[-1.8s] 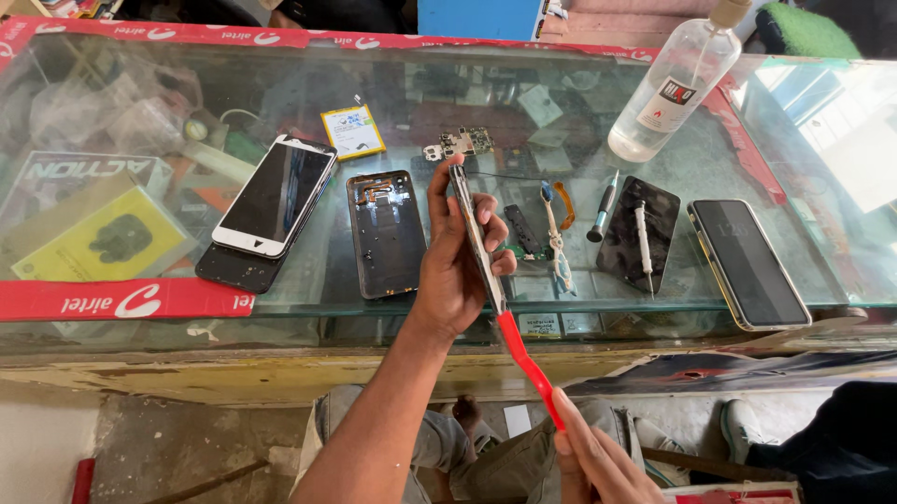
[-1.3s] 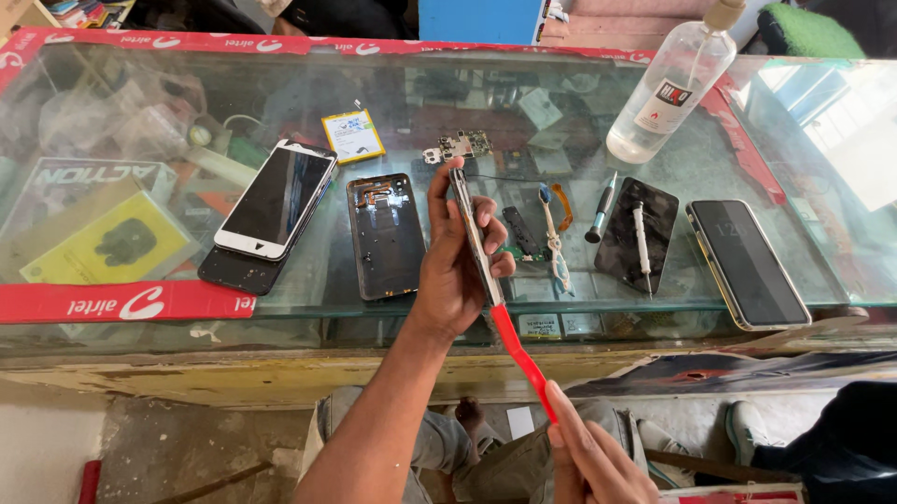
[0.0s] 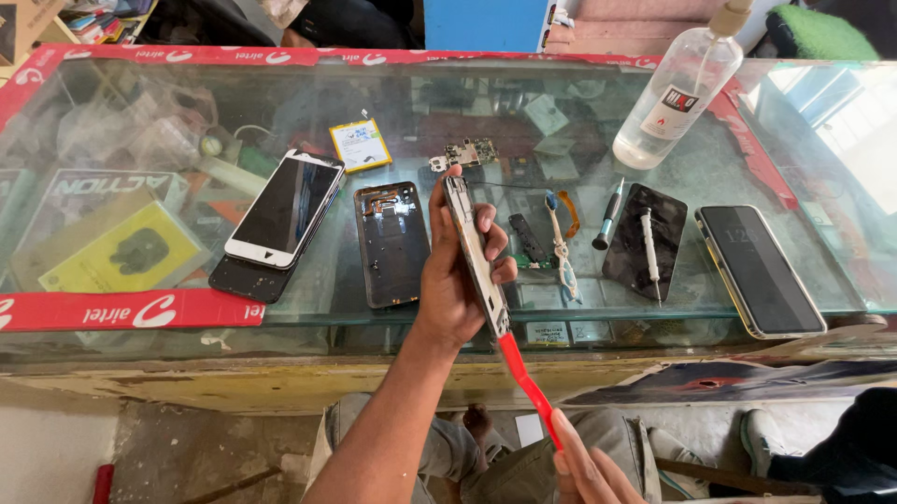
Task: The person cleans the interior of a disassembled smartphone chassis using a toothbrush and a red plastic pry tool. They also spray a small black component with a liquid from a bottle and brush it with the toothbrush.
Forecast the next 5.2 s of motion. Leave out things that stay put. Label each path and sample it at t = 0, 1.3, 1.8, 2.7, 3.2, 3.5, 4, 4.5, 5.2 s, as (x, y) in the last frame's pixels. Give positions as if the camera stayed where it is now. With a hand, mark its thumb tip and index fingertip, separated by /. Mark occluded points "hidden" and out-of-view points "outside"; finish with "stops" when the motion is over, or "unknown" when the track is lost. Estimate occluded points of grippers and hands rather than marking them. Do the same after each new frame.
gray smartphone chassis frame: (478, 258) (474, 237) (476, 231) (483, 241) (489, 240) (496, 270) (500, 272) (501, 274) (502, 280)
red plastic brush: (531, 389) (497, 297) (505, 291) (503, 305) (510, 303) (500, 242) (501, 233) (503, 240) (518, 278)
left hand: (439, 217)/(452, 173) (449, 212)/(453, 171) (459, 214)/(460, 175) (468, 220)/(470, 177) (475, 219)/(475, 178) (476, 218)/(472, 180) (481, 218)/(479, 178) (482, 217)/(480, 177) (500, 234)/(485, 182)
right hand: (563, 438)/(562, 399) (530, 376)/(529, 329) (540, 368)/(536, 318) (535, 381)/(531, 325) (534, 384)/(537, 324) (534, 355)/(528, 276) (536, 342)/(530, 263) (547, 362)/(537, 279) (550, 362)/(548, 291)

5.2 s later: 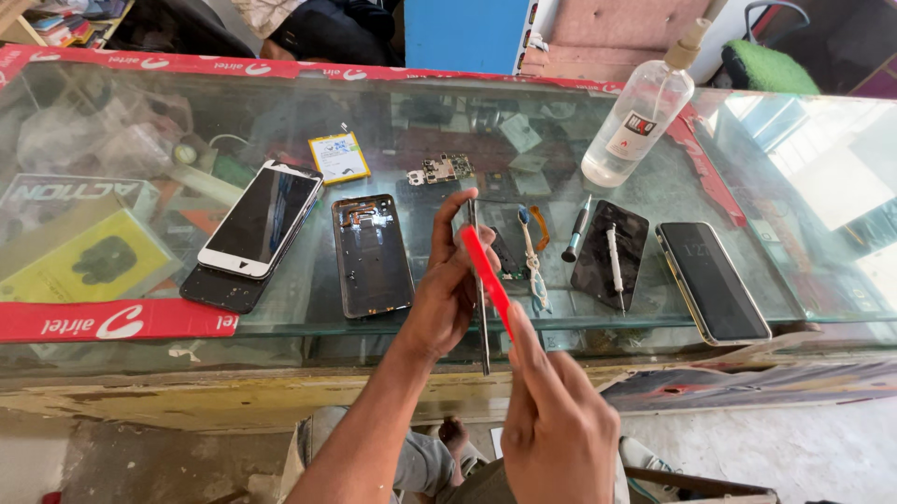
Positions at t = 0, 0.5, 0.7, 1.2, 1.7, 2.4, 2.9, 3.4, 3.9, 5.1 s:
gray smartphone chassis frame: (478, 290) (480, 291) (476, 297) (479, 292) (478, 295) (481, 282) (477, 285) (473, 280) (467, 276) (457, 261)
red plastic brush: (493, 287) (490, 257) (483, 285) (489, 299) (492, 304) (481, 232) (484, 247) (495, 239) (489, 241) (489, 370)
left hand: (477, 245)/(463, 196) (469, 238)/(469, 198) (476, 246)/(463, 194) (481, 244)/(470, 189) (468, 236)/(470, 191) (469, 234)/(467, 194) (463, 228)/(466, 191) (458, 228)/(464, 191) (448, 224)/(457, 186) (404, 216)/(444, 172)
right hand: (523, 368)/(521, 299) (523, 367)/(520, 287) (514, 368)/(507, 300) (517, 379)/(508, 304) (516, 381)/(517, 318) (512, 357)/(511, 274) (514, 347)/(514, 279) (523, 345)/(516, 273) (512, 331)/(509, 266) (506, 430)/(507, 386)

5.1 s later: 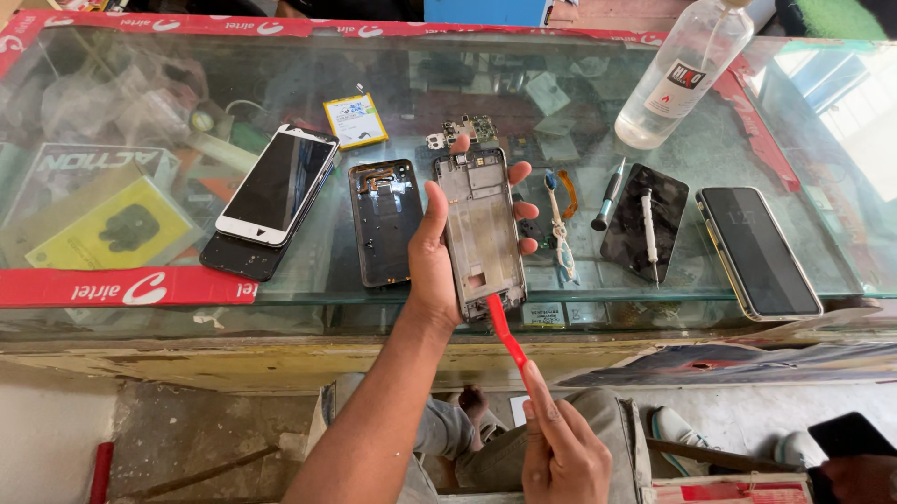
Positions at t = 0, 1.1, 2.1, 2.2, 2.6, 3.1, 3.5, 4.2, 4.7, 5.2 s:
gray smartphone chassis frame: (479, 232) (484, 233) (498, 247) (502, 251) (515, 255) (511, 257) (511, 256) (505, 254) stops
red plastic brush: (512, 346) (571, 351) (564, 296) (566, 335) (576, 231) (573, 244) (557, 226) (512, 318) (553, 277) (529, 267)
left hand: (421, 183)/(465, 134) (418, 183)/(465, 139) (455, 188)/(502, 153) (459, 191)/(506, 158) (469, 199)/(513, 164) (476, 201)/(525, 170) (472, 204)/(518, 170) (451, 195)/(510, 162) stops
right hand: (530, 408)/(531, 363) (580, 406)/(596, 375) (580, 364)/(589, 321) (579, 387)/(589, 346) (594, 295)/(603, 249) (586, 309)/(598, 266) (565, 295)/(579, 248) (532, 374)/(540, 329) (560, 346)/(569, 305) (547, 320)/(551, 274)

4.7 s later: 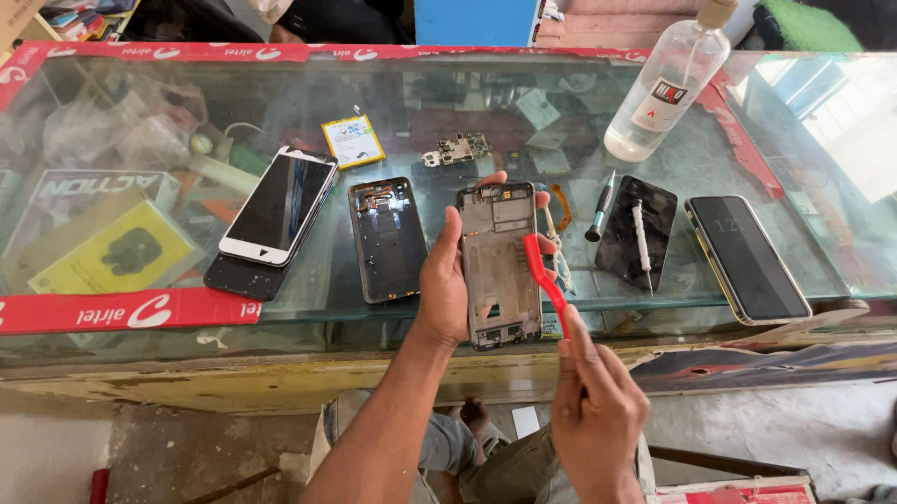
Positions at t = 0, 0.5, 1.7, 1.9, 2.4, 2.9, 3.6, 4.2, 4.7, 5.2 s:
gray smartphone chassis frame: (500, 266) (499, 269) (501, 285) (496, 286) (497, 283) (499, 281) (493, 273) stops
red plastic brush: (549, 287) (526, 277) (540, 264) (506, 276) (513, 363) (506, 364) (537, 379) (576, 354) (619, 355) (542, 365)
left hand: (445, 208)/(502, 178) (444, 207)/(505, 173) (445, 205)/(508, 183) (442, 204)/(511, 180) (437, 206)/(508, 192) (442, 206)/(509, 196) (428, 202)/(490, 186) stops
right hand: (559, 355)/(565, 314) (544, 329)/(546, 284) (554, 325)/(564, 284) (522, 340)/(524, 290) (530, 414)/(534, 375) (525, 420)/(525, 375) (559, 444)/(564, 403) (600, 415)/(601, 376) (633, 406)/(617, 370) (568, 410)/(542, 399)

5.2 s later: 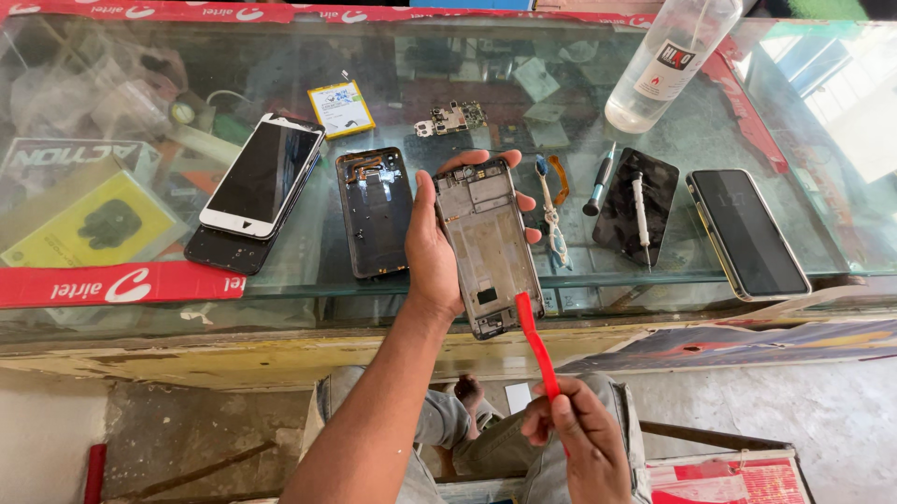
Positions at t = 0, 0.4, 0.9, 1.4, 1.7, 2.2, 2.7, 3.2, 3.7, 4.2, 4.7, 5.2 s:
gray smartphone chassis frame: (488, 248) (488, 248) (490, 246) (493, 257) (489, 249) (489, 251) (496, 259) (492, 259) (492, 258) (497, 257) (514, 226) (507, 212)
red plastic brush: (538, 347) (527, 349) (500, 347) (500, 261) (497, 338) (497, 329) (547, 249) (505, 344) (512, 339) (482, 357) (570, 317) (532, 291)
left hand: (417, 173)/(483, 157) (416, 172)/(482, 155) (419, 172)/(484, 153) (434, 175)/(507, 150) (420, 175)/(489, 147) (430, 175)/(504, 151) (433, 182)/(502, 151) (427, 184)/(494, 149) (432, 178)/(499, 151) (434, 178)/(503, 156) (497, 197)/(492, 156) (469, 182)/(481, 161)
right hand: (565, 393)/(538, 381) (532, 390)/(521, 393) (534, 383)/(527, 376) (528, 323)/(522, 270) (524, 383)/(519, 333) (518, 370)/(519, 321) (542, 311)/(548, 262) (524, 394)/(527, 356) (530, 389)/(538, 355) (503, 364)/(505, 328) (536, 324)/(551, 314) (543, 343)/(559, 299)

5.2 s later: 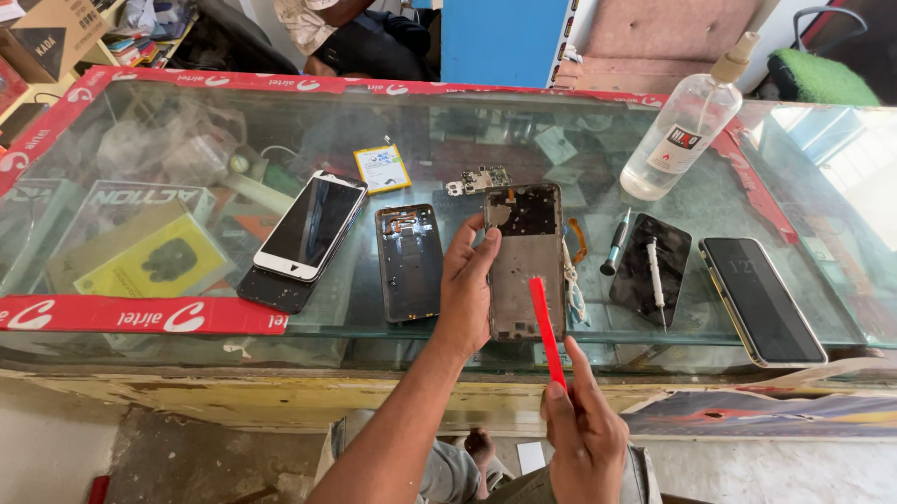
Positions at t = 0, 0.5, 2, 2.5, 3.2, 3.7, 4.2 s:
gray smartphone chassis frame: (526, 262) (524, 255) (520, 265) (508, 270) (510, 272) (516, 274) (517, 277)
red plastic brush: (548, 336) (555, 323) (594, 284) (587, 309) (524, 268) (571, 262) (538, 247)
left hand: (492, 234)/(503, 216) (493, 236)/(506, 213) (465, 222)/(563, 244) (455, 230)/(544, 241) (448, 230)/(540, 234) (455, 230)/(556, 246) (454, 232)/(547, 241)
right hand: (558, 388)/(574, 346) (558, 369)/(575, 328) (561, 321)/(567, 314) (585, 361)/(593, 330) (542, 330)/(546, 279) (586, 323)/(594, 280) (551, 317)/(558, 275)

